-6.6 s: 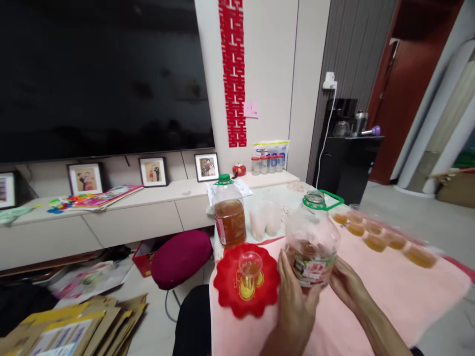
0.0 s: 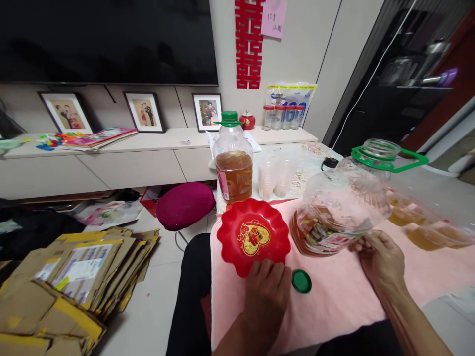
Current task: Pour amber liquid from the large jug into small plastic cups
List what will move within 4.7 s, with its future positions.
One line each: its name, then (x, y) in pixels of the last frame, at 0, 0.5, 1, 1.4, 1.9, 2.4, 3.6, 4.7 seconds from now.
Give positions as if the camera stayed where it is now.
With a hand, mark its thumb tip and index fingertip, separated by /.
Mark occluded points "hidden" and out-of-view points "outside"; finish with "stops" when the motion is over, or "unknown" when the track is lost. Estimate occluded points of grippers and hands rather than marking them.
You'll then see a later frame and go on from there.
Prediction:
small clear plastic cup: hidden hidden hidden hidden hidden hidden (274, 166) (257, 221)
left hand: (282, 270)/(289, 275) (278, 270)/(286, 269) (272, 267)/(282, 265) (272, 265)/(281, 267) (269, 208)/(277, 205) (285, 176)/(286, 168) (288, 147)/(288, 150) (264, 230)/(266, 206)
right hand: (362, 227)/(365, 237) (363, 227)/(363, 237) (362, 227)/(362, 236) (361, 227)/(361, 236) (355, 228)/(357, 239) stops

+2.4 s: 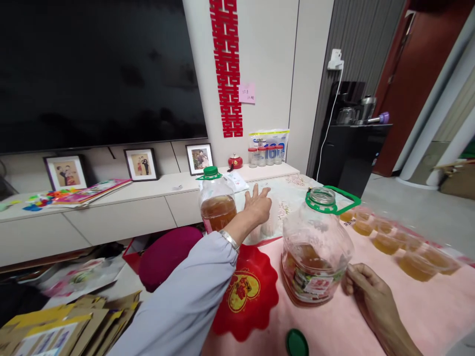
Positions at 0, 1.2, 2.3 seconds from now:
small clear plastic cup: hidden (253, 210) (242, 270)
left hand: (268, 215)/(269, 206) (262, 192)/(263, 194) (250, 281)/(251, 251)

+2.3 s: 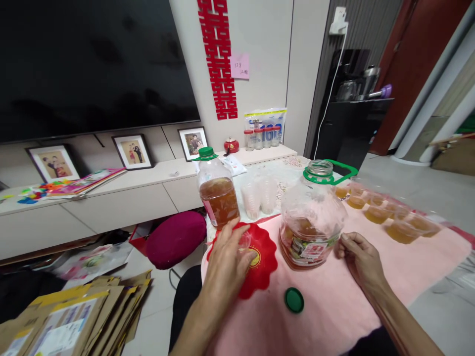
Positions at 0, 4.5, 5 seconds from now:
large open plastic jug with green handle: (310, 221) (302, 239) (301, 239)
left hand: (251, 252)/(251, 227) (331, 280)/(310, 237) (328, 279)/(308, 245)
right hand: (340, 234)/(343, 243) (319, 260)/(308, 207) (319, 257)/(306, 208)

